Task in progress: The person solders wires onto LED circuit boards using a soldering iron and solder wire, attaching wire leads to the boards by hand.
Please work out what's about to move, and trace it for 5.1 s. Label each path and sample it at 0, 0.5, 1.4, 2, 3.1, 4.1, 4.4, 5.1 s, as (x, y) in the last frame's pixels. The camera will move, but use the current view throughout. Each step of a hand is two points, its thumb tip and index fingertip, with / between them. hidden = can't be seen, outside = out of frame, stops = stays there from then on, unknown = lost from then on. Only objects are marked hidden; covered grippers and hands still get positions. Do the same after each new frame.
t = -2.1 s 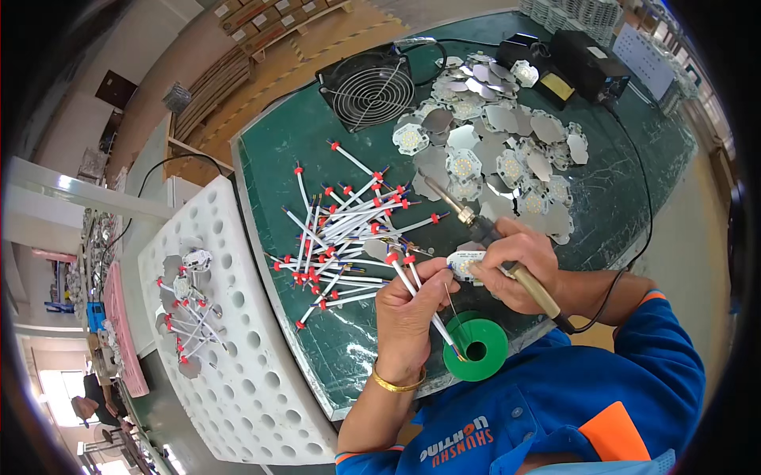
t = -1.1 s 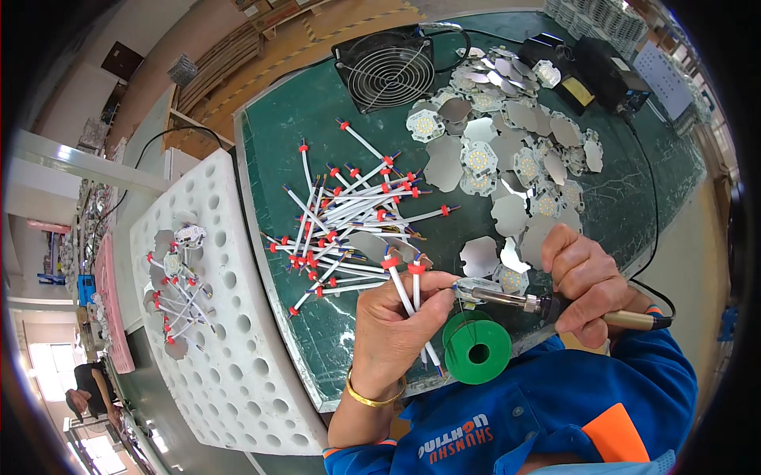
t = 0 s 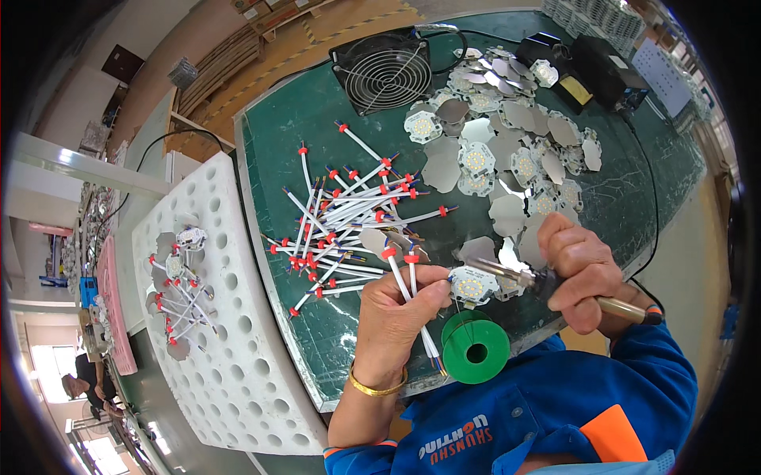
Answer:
soldering iron: (553, 286) (497, 258) (521, 249) (553, 308) (497, 251) (506, 209) (476, 245) (510, 201)
bunch of white wires with LED boards: (404, 278) (415, 273) (400, 277) (405, 291) (413, 277) (385, 262) (333, 256) (395, 262)
white LED board: (472, 285) (476, 286) (466, 284) (469, 295) (476, 286) (379, 229) (330, 223) (411, 240)
white LED board: (477, 252) (477, 252) (477, 252) (477, 252) (477, 252) (477, 252) (479, 247) (486, 236)
left hand: (443, 285)/(446, 272) (445, 282)/(451, 272) (434, 282)/(442, 273) (443, 294)/(446, 286) (447, 283)/(454, 277) (396, 255)/(412, 250) (364, 249)/(365, 243) (419, 271)/(414, 270)
right hand: (565, 308)/(552, 299) (485, 282)/(491, 271) (510, 279)/(518, 256) (572, 330)/(554, 319) (494, 289)/(497, 273) (494, 243)/(497, 229) (481, 281)/(476, 263) (494, 243)/(507, 225)

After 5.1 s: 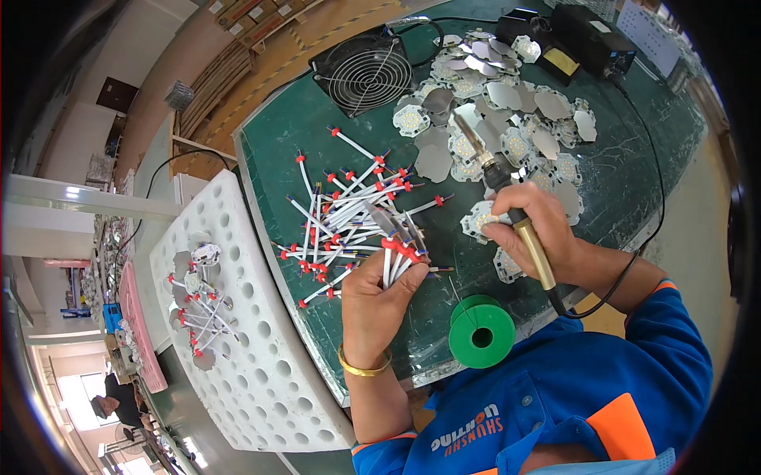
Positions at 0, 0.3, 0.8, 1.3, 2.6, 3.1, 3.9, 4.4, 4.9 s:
soldering iron: (502, 184) (503, 182) (520, 161) (521, 156) (507, 177) (507, 190) (496, 181) (492, 189) (494, 190)
bunch of white wires with LED boards: (397, 255) (319, 258) (360, 226) (410, 197) (429, 241) (435, 241) stops
white LED board: (410, 233) (319, 224) (375, 199) hidden hidden hidden hidden hidden hidden
white LED board: (482, 221) (479, 220) (491, 195) (493, 194) (491, 224) (485, 226) (481, 221) (480, 229) (482, 232)
left hand: (421, 262)/(417, 261) (328, 251)/(347, 246) (379, 219)/(390, 221) (428, 208)/(415, 198) (450, 244)/(459, 235) (462, 250)/(463, 239) (458, 246)/(455, 230) (461, 250)/(456, 241) (465, 248)/(461, 246)
right hand: (491, 228)/(500, 209) (492, 223)/(501, 206) (502, 201)/(511, 179) (503, 197)/(519, 174) (493, 229)/(503, 199) (492, 232)/(505, 213) (487, 222)/(497, 193) (487, 235)/(494, 207) (488, 238)/(495, 208)

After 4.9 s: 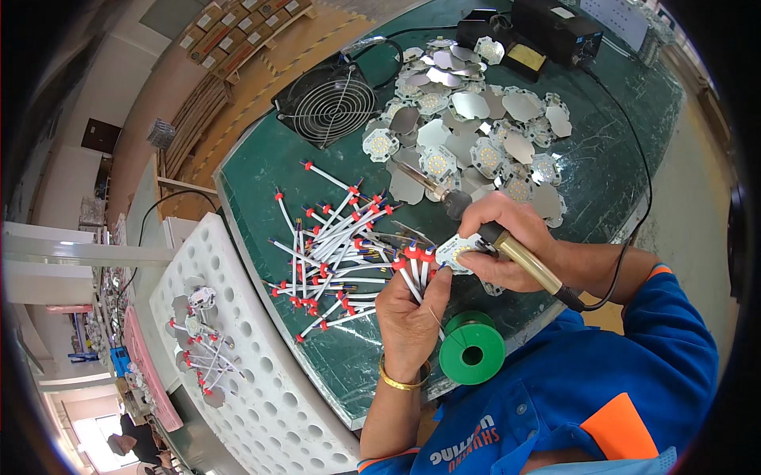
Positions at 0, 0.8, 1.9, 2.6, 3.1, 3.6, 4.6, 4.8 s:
soldering iron: (465, 210) (527, 297) (526, 324) (507, 329) (525, 323) (437, 202) (460, 243) (456, 248)
bunch of white wires with LED boards: (414, 271) (383, 311) (393, 310) (384, 307) (391, 307) (389, 294) (392, 287) (390, 293)
white LED board: (459, 253) (426, 279) (438, 277) (425, 274) (435, 276) (429, 266) (435, 271) (432, 278)
left hand: (445, 270)/(441, 268) (413, 306)/(410, 300) (422, 303)/(419, 301) (414, 302)/(415, 306) (417, 304)/(420, 307) (418, 289)/(414, 280) stops
right hand: (465, 259)/(466, 230) (553, 355)/(534, 316) (544, 355)/(528, 337) (516, 343)/(510, 341) (548, 345)/(531, 336) (444, 255)/(442, 230) (446, 272)/(457, 266) (442, 280)/(454, 270)

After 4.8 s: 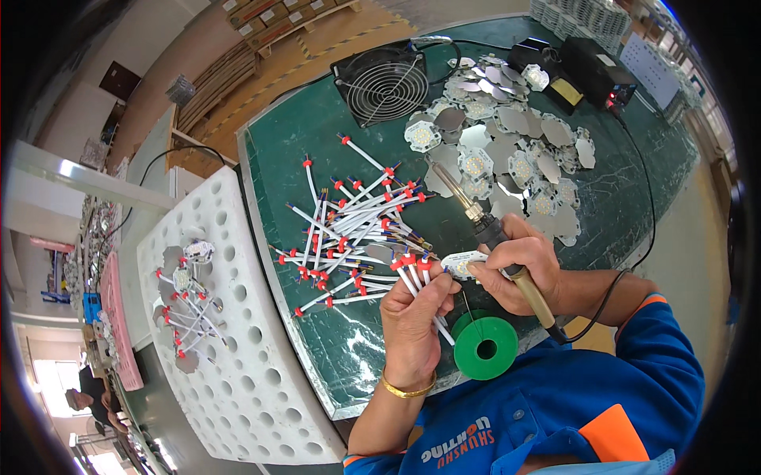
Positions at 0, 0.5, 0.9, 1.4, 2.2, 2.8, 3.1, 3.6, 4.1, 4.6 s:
soldering iron: (493, 237) (561, 286) (553, 311) (548, 311) (482, 247) (487, 234) (484, 243) (482, 256) (480, 243) (516, 195)
bunch of white wires with LED boards: (415, 274) (422, 293) (428, 296) (424, 295) (425, 273) (429, 271) (435, 264) (450, 265) (442, 267) (240, 344)
white LED board: (463, 265) (478, 289) (483, 292) (481, 290) (471, 275) (480, 270) (478, 282) (467, 286) (463, 278) (267, 313)
left hand: (440, 280)/(439, 264) (453, 298)/(455, 288) (459, 306)/(459, 291) (454, 306)/(455, 293) (447, 282)/(451, 271) (451, 276)/(457, 276) (449, 266)/(461, 274) (458, 268)/(470, 277) (451, 264)/(464, 265) (271, 342)/(269, 329)
right hand: (472, 268)/(491, 256) (574, 312)/(564, 312) (565, 317)/(557, 332) (560, 318)/(549, 329) (482, 276)/(482, 265) (486, 262)/(496, 254) (484, 274)/(495, 262) (476, 277)/(483, 274) (476, 270)/(481, 263) (511, 227)/(507, 213)

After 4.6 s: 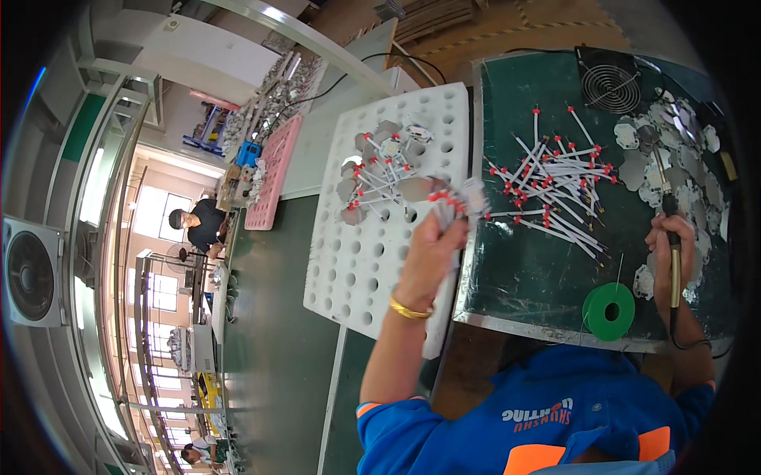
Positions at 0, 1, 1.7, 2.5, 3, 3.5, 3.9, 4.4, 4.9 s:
soldering iron: (671, 211) (660, 226) (660, 228) (629, 203) (661, 195) (663, 201) stops
bunch of white wires with LED boards: (445, 204) (353, 230) stops
white LED board: hidden hidden (626, 260) (622, 232) (636, 210) (637, 216) stops
bundle of white wires with red plugs: hidden hidden (575, 171) (575, 171) (575, 171) (575, 171) (536, 262) (503, 256) (483, 226)
left hand: (464, 219)/(466, 210) (495, 230)/(476, 195) (603, 274)/(618, 207) (591, 248)/(594, 234) (581, 234)/(582, 227) (561, 259)/(551, 242) (554, 263)/(541, 252) (495, 268)/(494, 251) (490, 237)/(479, 232)
right hand: (659, 235)/(661, 221) (639, 252)/(652, 233) (634, 278)/(651, 233) (625, 238)/(626, 221) (645, 214)/(653, 210) (647, 222)/(655, 216) stops

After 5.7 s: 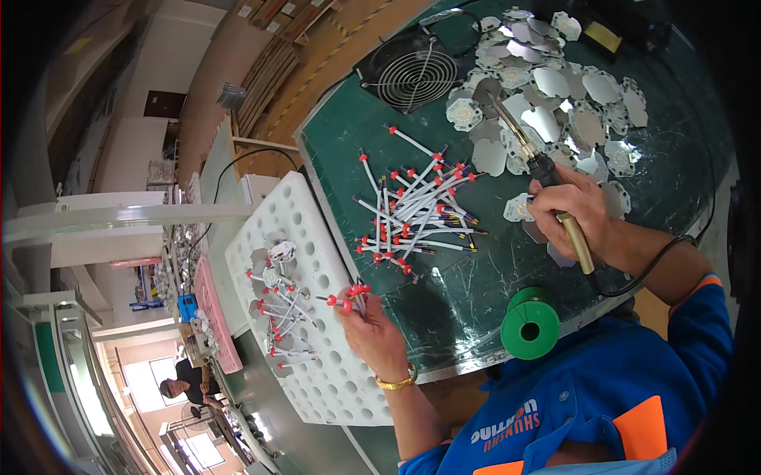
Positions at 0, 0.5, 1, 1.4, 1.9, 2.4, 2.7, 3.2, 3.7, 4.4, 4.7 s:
bundle of white wires with red plugs: (353, 299) (433, 202) (440, 197) (442, 197) (399, 177) (321, 215) (362, 288) (371, 305) (309, 309) (436, 332) (340, 284)
left hand: (373, 296)/(362, 290) (429, 215)/(432, 187) (439, 218)/(424, 170) (443, 209)/(435, 180) (418, 182)/(409, 169) (303, 197)/(316, 194) (339, 259)/(351, 268) (336, 288)/(348, 289) (274, 319)/(290, 298) (427, 336)/(438, 317) (371, 286)/(365, 281)

